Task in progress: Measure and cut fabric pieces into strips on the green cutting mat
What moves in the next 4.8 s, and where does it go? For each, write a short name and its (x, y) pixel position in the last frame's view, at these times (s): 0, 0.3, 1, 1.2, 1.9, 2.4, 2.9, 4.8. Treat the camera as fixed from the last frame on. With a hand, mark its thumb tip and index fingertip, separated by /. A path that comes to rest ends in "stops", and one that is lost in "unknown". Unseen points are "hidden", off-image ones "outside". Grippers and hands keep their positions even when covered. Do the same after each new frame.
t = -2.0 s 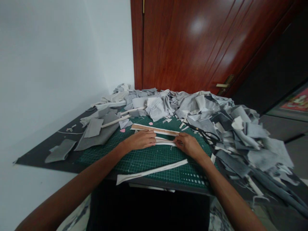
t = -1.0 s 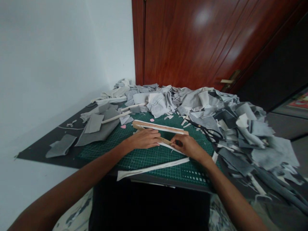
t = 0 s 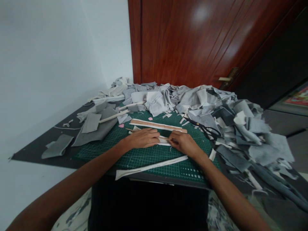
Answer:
narrow white fabric strip: (159, 127) (159, 127) (159, 127) (159, 127) (159, 127) (159, 127) (158, 126) (180, 103)
left hand: (156, 143)/(155, 143) (156, 144)/(157, 144) (155, 144)/(156, 144) (155, 142)/(155, 143) (150, 131)/(150, 132) (150, 131)/(153, 133) stops
right hand: (171, 141)/(169, 142) (172, 138)/(171, 141) (168, 138)/(168, 138) (168, 138)/(168, 138) (170, 134)/(168, 134) (174, 128)/(171, 129) (171, 129)/(168, 128) unknown

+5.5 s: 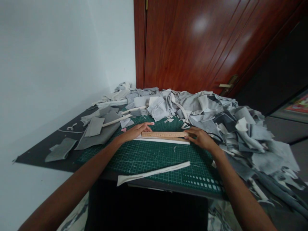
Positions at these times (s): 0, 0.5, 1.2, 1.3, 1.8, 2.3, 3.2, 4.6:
light wooden ruler: (165, 135) (162, 137) (161, 136) (161, 137) (160, 140) (160, 144) stops
left hand: (148, 125)/(154, 125) (149, 133)/(153, 135) (150, 132)/(154, 134) (150, 132)/(155, 134) (151, 134)/(154, 135) (152, 137)/(155, 136) (151, 139)/(150, 143) (149, 141)/(156, 136)
right hand: (185, 137)/(182, 133) (174, 139)/(171, 135) (170, 138)/(168, 136) (170, 137)/(168, 137) (166, 140)/(164, 141) (166, 144)/(166, 145) (164, 147)/(162, 146) (169, 141)/(167, 138)

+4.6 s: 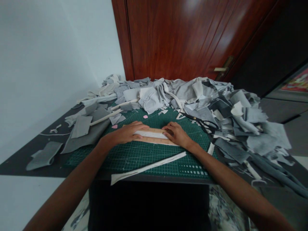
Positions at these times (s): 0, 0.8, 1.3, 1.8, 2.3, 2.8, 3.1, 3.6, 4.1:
pink tailor's chalk: (145, 117) (145, 117) (145, 117) (145, 117) (145, 117) (145, 117) (145, 117) (145, 118) (159, 125)
right hand: (164, 133)/(162, 131) (165, 135)/(162, 132) (165, 135)/(162, 132) (166, 136)/(162, 132) (166, 136)/(163, 133) (165, 132)/(163, 133) (151, 119)/(150, 120) (143, 118)/(145, 118) (156, 123)/(156, 122)

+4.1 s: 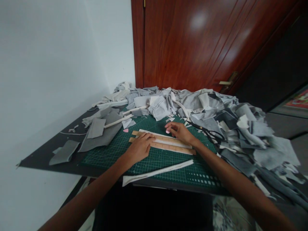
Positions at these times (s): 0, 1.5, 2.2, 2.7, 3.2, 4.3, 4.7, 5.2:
pink tailor's chalk: (167, 132) (170, 140) (169, 141) (177, 142) (188, 144) (193, 142) (167, 134) (165, 134)
right hand: (166, 129)/(165, 128) (170, 141)/(170, 142) (169, 141)/(168, 142) (176, 143)/(177, 144) (187, 145)/(188, 146) (190, 144)/(192, 145) (165, 135)/(166, 135) (164, 137)/(165, 136)

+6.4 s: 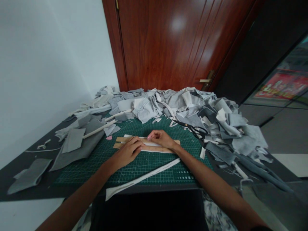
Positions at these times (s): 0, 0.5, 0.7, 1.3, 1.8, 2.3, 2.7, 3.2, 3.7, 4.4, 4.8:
left hand: (142, 147)/(144, 150) (141, 148)/(143, 151) (140, 146)/(144, 148) (138, 144)/(143, 141) (136, 145)/(141, 144) (136, 145)/(142, 143) (137, 146)/(144, 143) (136, 147)/(141, 146) (142, 152)/(144, 150) (137, 153)/(141, 152) (136, 149)/(142, 148)
right hand: (147, 140)/(149, 140) (146, 142)/(149, 141) (146, 142)/(149, 142) (147, 142)/(149, 142) (144, 144)/(147, 144) (151, 135)/(153, 136) (151, 135)/(153, 136) (151, 136)/(152, 136) stops

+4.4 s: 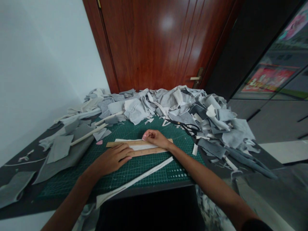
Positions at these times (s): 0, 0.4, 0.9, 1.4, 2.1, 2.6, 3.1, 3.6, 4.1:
pink tailor's chalk: (144, 137) (144, 137) (144, 138) (144, 138) (144, 140) (139, 144) (141, 144) (154, 143) (145, 139)
left hand: (129, 156)/(134, 155) (128, 152)/(135, 151) (126, 149)/(132, 147) (127, 152)/(131, 153) (127, 150)/(136, 146) stops
right hand: (141, 139)/(144, 139) (141, 139)/(144, 139) (142, 139)/(144, 139) (142, 139)/(144, 139) (141, 142)/(143, 142) (139, 146)/(140, 146) (142, 146)/(141, 147) (153, 145)/(154, 145) (141, 141)/(144, 141)

